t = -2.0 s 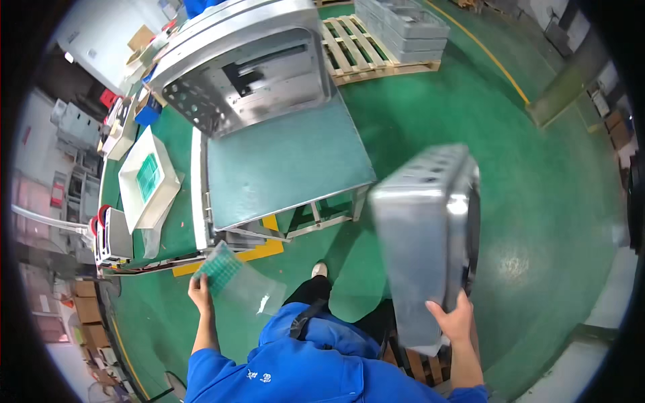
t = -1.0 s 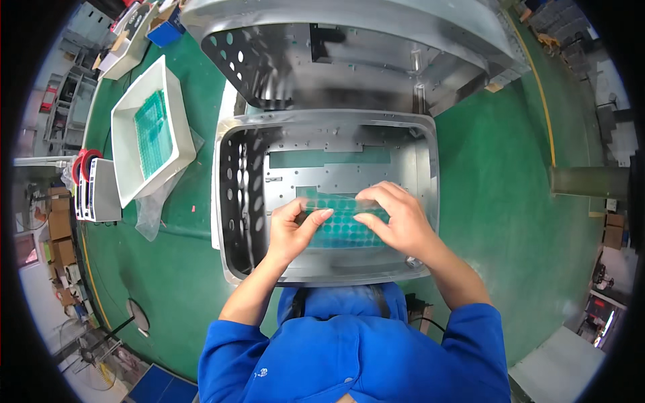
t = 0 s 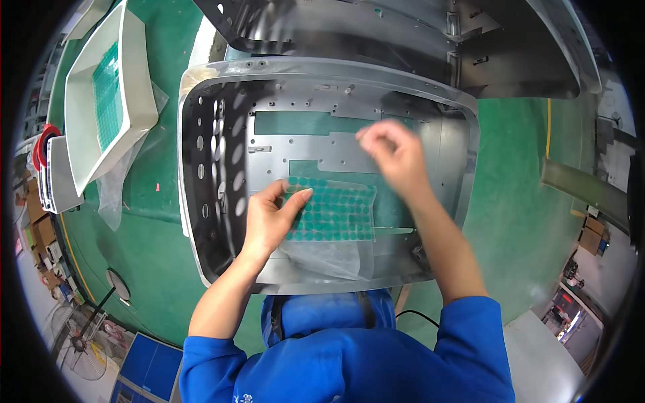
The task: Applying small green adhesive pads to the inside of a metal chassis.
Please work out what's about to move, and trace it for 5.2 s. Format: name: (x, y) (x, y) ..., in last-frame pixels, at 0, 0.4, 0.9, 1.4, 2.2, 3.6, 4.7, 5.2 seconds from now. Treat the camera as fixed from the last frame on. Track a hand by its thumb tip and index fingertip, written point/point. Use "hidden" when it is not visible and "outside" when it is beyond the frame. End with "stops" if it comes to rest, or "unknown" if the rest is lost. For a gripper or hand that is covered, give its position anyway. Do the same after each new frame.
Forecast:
sheet of green adhesive pads: (331, 212) (320, 203) (320, 202) (320, 203) (321, 205) (282, 241) (282, 237) (289, 250)
small green adhesive pad: (359, 135) (374, 110) stops
small green adhesive pad: hidden hidden hidden hidden hidden (342, 167) (336, 140) (334, 142)
left hand: (308, 192)/(303, 193) (293, 186)/(291, 190) (292, 183)/(290, 186) unknown
right hand: (369, 140)/(370, 138) (378, 111)/(380, 110) (380, 110)/(379, 109) (379, 110)/(377, 109) (383, 141)/(376, 113) (342, 170)/(342, 167) (340, 140)/(342, 139) (311, 192)/(307, 180)

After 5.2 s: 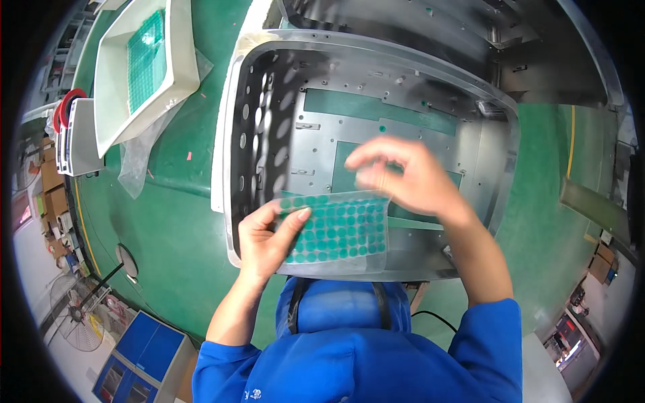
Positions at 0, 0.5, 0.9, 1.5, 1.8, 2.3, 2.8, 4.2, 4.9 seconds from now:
sheet of green adhesive pads: (335, 230) (359, 247) (347, 232) (344, 234) (344, 234) (347, 239) (328, 341) (352, 300) (351, 299)
small green adhesive pad: hidden (365, 215) (396, 150) stops
small green adhesive pad: hidden hidden hidden hidden hidden hidden (309, 313) (317, 178) (317, 178)
left hand: (307, 213)/(305, 207) (342, 225)/(341, 223) (321, 209)/(318, 208) (315, 212)/(314, 211) (316, 211)/(314, 210) (316, 217)/(314, 214) (309, 318)/(305, 312) (330, 285)/(329, 283) (330, 284)/(329, 283)
right hand: (366, 170)/(362, 157) (374, 215)/(377, 213) (400, 152)/(401, 152) (396, 147)/(396, 145) (395, 147)/(394, 145) (397, 142)/(403, 136) (321, 314)/(316, 307) (322, 174)/(324, 173) (322, 177)/(322, 174)

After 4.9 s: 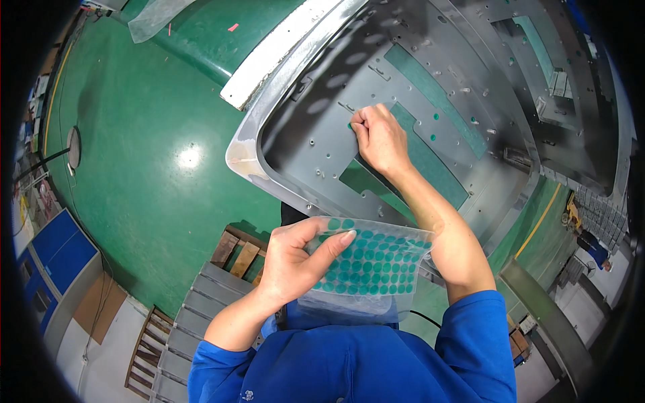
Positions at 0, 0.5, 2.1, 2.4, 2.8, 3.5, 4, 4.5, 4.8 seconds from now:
sheet of green adhesive pads: (368, 262) (371, 263) (433, 169) (425, 167) (438, 151) (429, 161) stops
small green adhesive pad: hidden hidden (542, 171) (524, 164) (501, 175) (464, 221) stops
left hand: (350, 236)/(343, 235) (352, 236)/(347, 232) (444, 146)/(450, 148) (446, 139)/(445, 138) (450, 113)/(443, 114) (448, 115)/(438, 114) stops
right hand: (357, 127)/(359, 124) (356, 123)/(360, 115) (461, 167)/(464, 166) (462, 164)/(462, 166) (459, 184)/(459, 184) (438, 218)/(437, 219) stops

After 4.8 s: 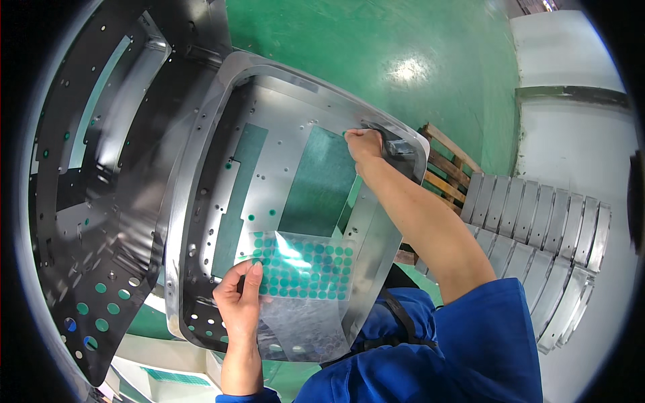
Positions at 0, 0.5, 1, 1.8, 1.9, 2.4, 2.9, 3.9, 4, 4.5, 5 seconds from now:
sheet of green adhesive pads: (301, 268) (301, 267) (296, 260) (341, 356) (351, 350) (326, 340) (404, 359) (424, 313) (423, 312) (422, 312) (401, 337)
small green adhesive pad: (345, 134) (343, 134) (344, 132) hidden hidden hidden hidden (346, 153) (346, 153) (346, 153) hidden
small green adhesive pad: hidden hidden hidden (317, 389) (318, 383) (281, 368) (349, 241) (350, 242) (350, 242) (349, 243) hidden
left hand: (256, 266)/(258, 263) (256, 265)/(258, 262) (248, 263)/(249, 259) (306, 348)/(300, 348) (308, 344)/(302, 342) (275, 336)/(270, 332) (373, 389)/(372, 389) (398, 344)/(396, 344) (398, 343)/(395, 343) (395, 344)/(392, 344) (380, 375)/(377, 374)
right hand: (344, 133)/(344, 135) (345, 134)/(345, 135) (343, 154)/(345, 134) (321, 352)/(306, 341) (320, 345)/(307, 337) (282, 320)/(277, 316) (346, 225)/(346, 225) (346, 222)/(343, 224) (345, 221)/(343, 223) (347, 227)/(337, 225) (334, 236)/(326, 229)

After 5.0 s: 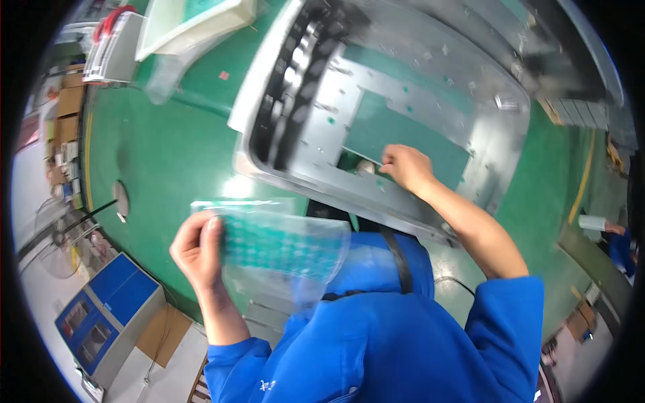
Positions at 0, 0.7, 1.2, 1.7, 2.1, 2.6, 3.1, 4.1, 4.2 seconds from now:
sheet of green adhesive pads: (280, 244) (326, 217) (341, 253) (340, 237) (340, 239) (336, 241) (310, 254) (280, 229) (278, 222)
small green adhesive pad: hidden hidden (377, 233) (420, 234) (421, 233) (423, 235) (429, 215) stops
small green adhesive pad: hidden hidden hidden hidden hidden hidden hidden (296, 209) (306, 191)
left hand: (215, 220)/(216, 216) (307, 173)/(316, 172) (349, 222)/(358, 222) (346, 197)/(349, 194) (346, 196)/(348, 193) (339, 199)/(343, 196) (300, 212)/(304, 212) (274, 211)/(275, 207) (266, 201)/(266, 198)
right hand: (379, 168)/(387, 159) (363, 191)/(365, 175) (384, 251)/(390, 253) (423, 241)/(424, 241) (425, 239)/(425, 239) (426, 239)/(427, 240) (439, 252)/(447, 253) (301, 213)/(303, 210) (307, 195)/(309, 193)

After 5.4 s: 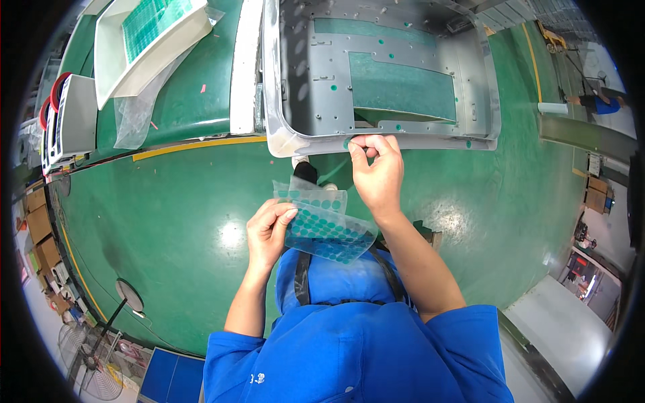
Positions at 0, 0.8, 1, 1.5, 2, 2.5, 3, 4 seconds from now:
metal chassis: (383, 73) (383, 73) (383, 73) (388, 69) (442, 100) (425, 17) (395, 88) (457, 13)
sheet of green adhesive pads: (322, 224) (323, 228) (323, 231) (293, 226) (189, 151) (196, 22) outside (459, 24)
left hand: (294, 212)/(294, 209) (295, 213)/(295, 211) (293, 216)/(292, 214) (249, 211)/(249, 210) (140, 85)/(147, 90) outside outside (438, 7)/(430, 7)
right hand: (351, 148)/(356, 145) (350, 146)/(357, 142) (353, 151)/(356, 139) (385, 166)/(395, 135) (537, 24)/(523, 38) (546, 72)/(527, 59) (508, 51)/(492, 53) (466, 16)/(459, 13)

